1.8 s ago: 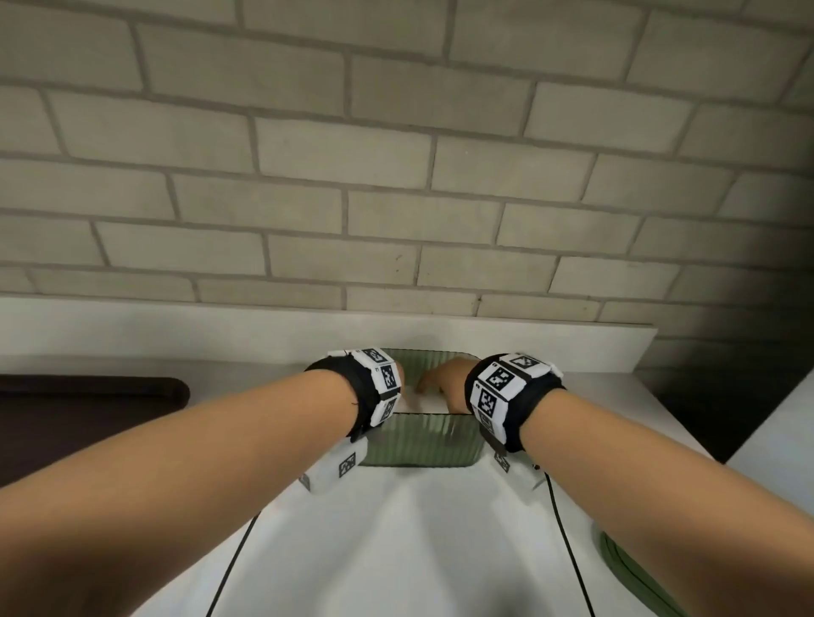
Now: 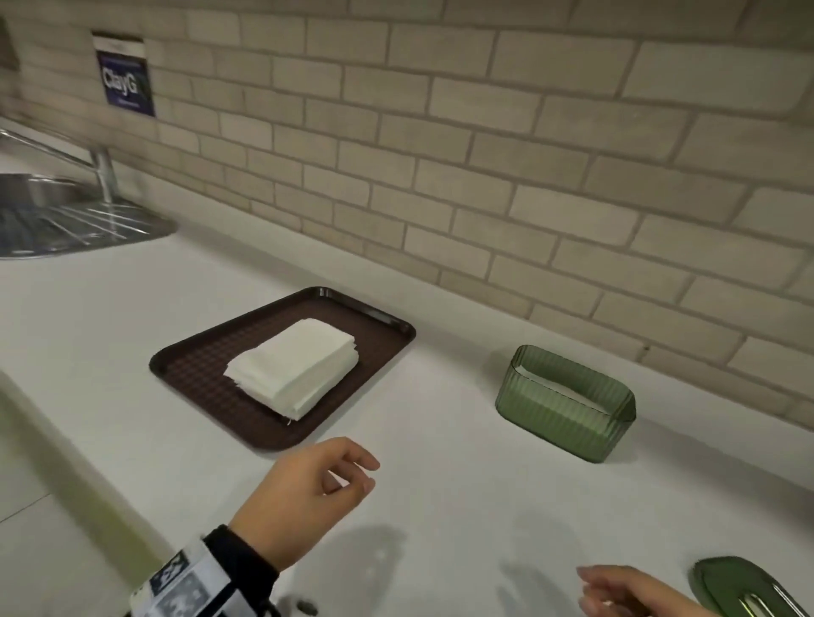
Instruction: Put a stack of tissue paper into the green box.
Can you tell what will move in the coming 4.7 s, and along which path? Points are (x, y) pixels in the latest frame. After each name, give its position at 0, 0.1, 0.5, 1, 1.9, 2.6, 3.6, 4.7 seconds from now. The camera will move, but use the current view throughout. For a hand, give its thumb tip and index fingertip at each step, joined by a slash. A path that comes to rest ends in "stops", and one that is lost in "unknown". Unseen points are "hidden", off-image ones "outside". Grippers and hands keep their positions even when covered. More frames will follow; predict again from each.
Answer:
white tissue stack: (291, 356) (291, 356) (291, 356) (291, 356) (301, 374) (301, 374) (319, 356) (536, 533)
left hand: (369, 481)/(378, 477) (358, 487)/(366, 482) (284, 439)/(289, 415) (247, 375)/(227, 361) (258, 375)/(257, 352) (261, 376)/(257, 355) (248, 336)/(252, 316) (497, 520)/(501, 473)

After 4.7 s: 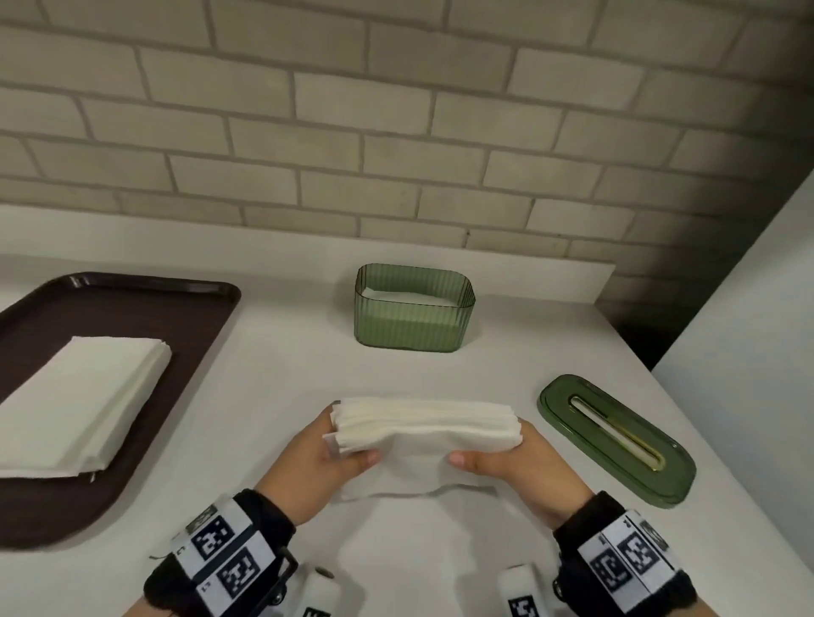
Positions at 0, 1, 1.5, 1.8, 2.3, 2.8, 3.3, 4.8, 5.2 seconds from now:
white tissue stack: (425, 443) (416, 438) (401, 436) (406, 430) (415, 407) (401, 399) (411, 416) (429, 402) (435, 421)
left hand: (387, 459)/(377, 410) (389, 469)/(375, 414) (381, 488)/(353, 421) (390, 477)/(355, 403) (384, 465)/(363, 345) (405, 416)/(395, 366) (416, 457)/(407, 401) (423, 437)/(407, 404) (397, 469)/(381, 432)
right hand: (452, 462)/(445, 416) (439, 463)/(439, 410) (431, 478)/(433, 421) (433, 479)/(439, 404) (445, 424)/(447, 393) (423, 428)/(438, 333) (407, 458)/(402, 405) (425, 445)/(423, 308) (459, 386)/(464, 376)

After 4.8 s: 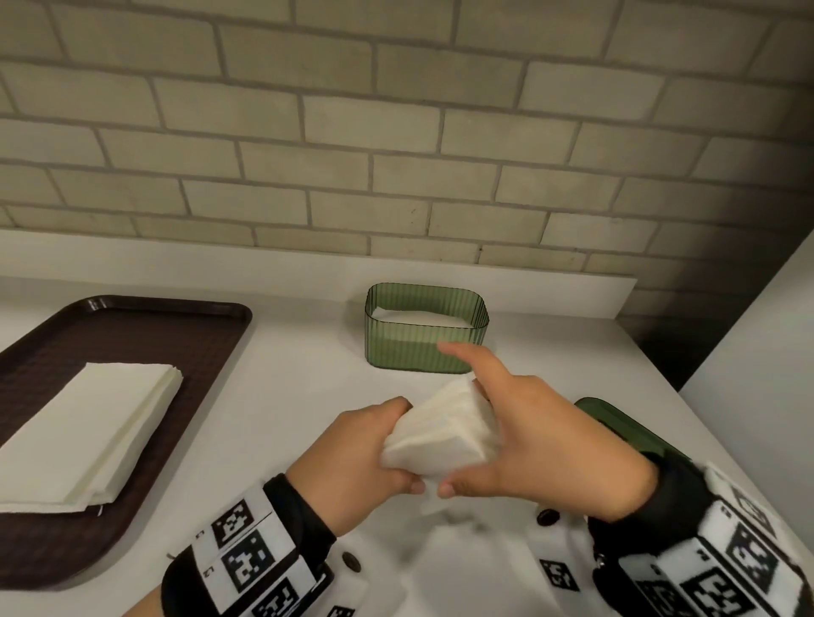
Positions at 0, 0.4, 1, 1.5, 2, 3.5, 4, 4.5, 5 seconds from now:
white tissue stack: (439, 441) (445, 461) (435, 354) (430, 293) (431, 306) (439, 318) (437, 316) (426, 312) (426, 312)
left hand: (433, 477)/(415, 442) (406, 512)/(389, 469) (373, 326)/(376, 331) (389, 278)/(371, 267) (397, 292)/(383, 283) (437, 321)/(415, 302) (434, 321)/(406, 306) (421, 319)/(377, 333) (407, 307)/(372, 326)
right hand: (434, 491)/(431, 342) (471, 424)/(476, 413) (486, 331)/(488, 322) (469, 284)/(475, 294) (464, 296)/(478, 288) (464, 349)/(455, 327) (459, 317)/(463, 315) (465, 315)/(486, 331) (467, 314)/(470, 334)

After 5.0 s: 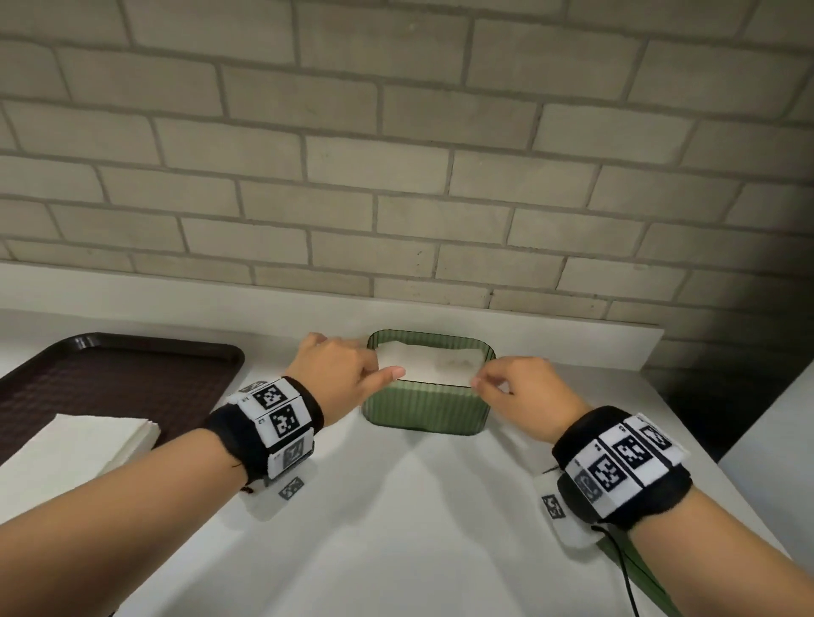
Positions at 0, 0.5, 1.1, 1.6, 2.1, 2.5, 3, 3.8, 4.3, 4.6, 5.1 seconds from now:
white tissue stack: (66, 458) (66, 458) (66, 458) (66, 458) (73, 496) (75, 496) (72, 494) (87, 493) (271, 481) (368, 526) (359, 566)
left hand: (405, 368)/(367, 384) (214, 461)/(215, 471) outside outside outside outside outside outside (146, 529)/(180, 482) (269, 552)/(284, 488) (278, 569)/(279, 542)
right hand: (474, 376)/(477, 397) (360, 455)/(352, 466) (171, 472)/(174, 483) (72, 439)/(110, 406) (58, 455)/(85, 429) (55, 458)/(96, 423) (59, 453)/(98, 437) (67, 453)/(72, 433) (271, 481)/(313, 384) (394, 590)/(415, 504) (406, 590)/(401, 574)

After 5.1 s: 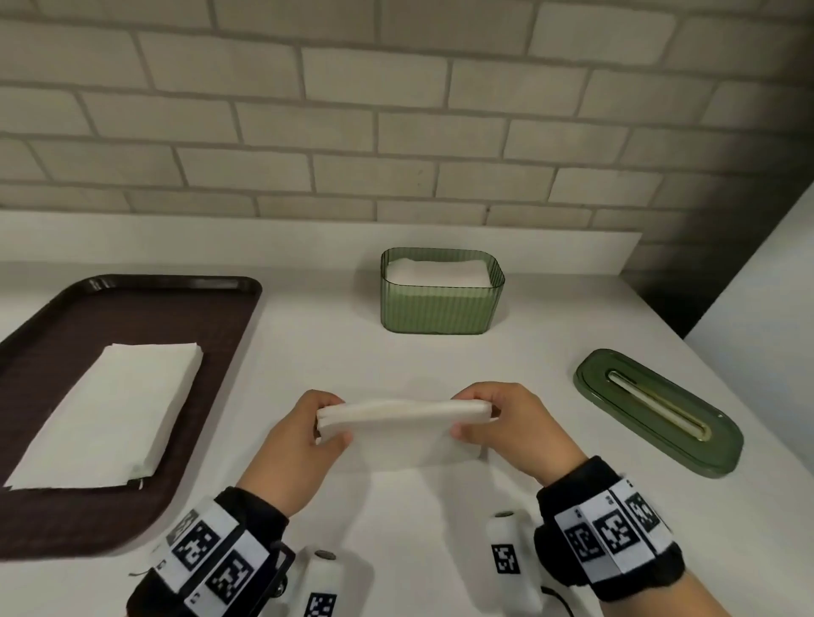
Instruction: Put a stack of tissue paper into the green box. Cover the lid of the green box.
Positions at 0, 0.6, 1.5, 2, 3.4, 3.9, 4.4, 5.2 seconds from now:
white tissue stack: (404, 431) (417, 433) (441, 433) (462, 434) (440, 272) stops
green slotted box lid: (659, 410) (659, 410) (659, 410) (659, 410) (659, 410) (659, 410) (651, 406) (638, 399)
left hand: (348, 427)/(346, 407) (366, 440)/(361, 411) (415, 460)/(384, 408) (452, 386)/(452, 396) (409, 264)/(400, 243) (430, 267)/(416, 241) (437, 276)/(414, 253) (554, 365)/(558, 353)
right hand: (452, 432)/(448, 419) (461, 443)/(469, 430) (492, 403)/(486, 393) (489, 359)/(475, 344) (472, 260)/(476, 252) (457, 261)/(451, 248) (451, 277)/(455, 265) (649, 413)/(651, 409)

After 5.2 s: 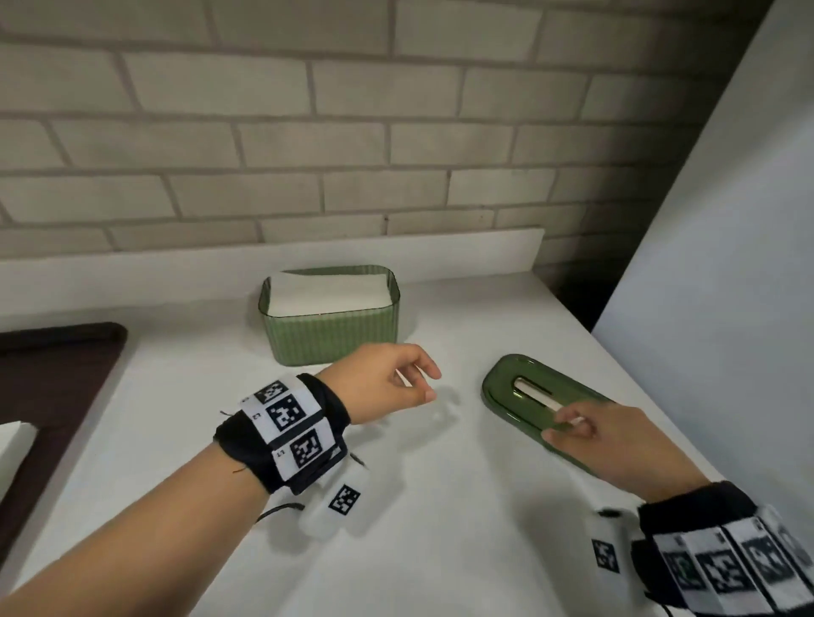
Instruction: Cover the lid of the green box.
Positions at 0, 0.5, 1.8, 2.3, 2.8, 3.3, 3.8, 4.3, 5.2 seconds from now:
green slotted box lid: (547, 403) (578, 416) (340, 271) (317, 264) (314, 270) (317, 277) (314, 278) (312, 281) (307, 280)
left hand: (437, 394)/(442, 380) (519, 386)/(495, 358) (297, 288)/(287, 256) (280, 287)/(272, 264) (285, 288)/(276, 265) (290, 302)/(270, 281) (326, 291)/(285, 264) (327, 291)/(262, 253) (306, 308)/(257, 266)
right hand: (541, 430)/(547, 423) (604, 463)/(620, 435) (434, 289)/(431, 263) (391, 279)/(388, 265) (382, 282)/(385, 263) (378, 288)/(373, 277) (339, 287)/(352, 261) (342, 286)/(346, 274) (325, 293)/(305, 273)

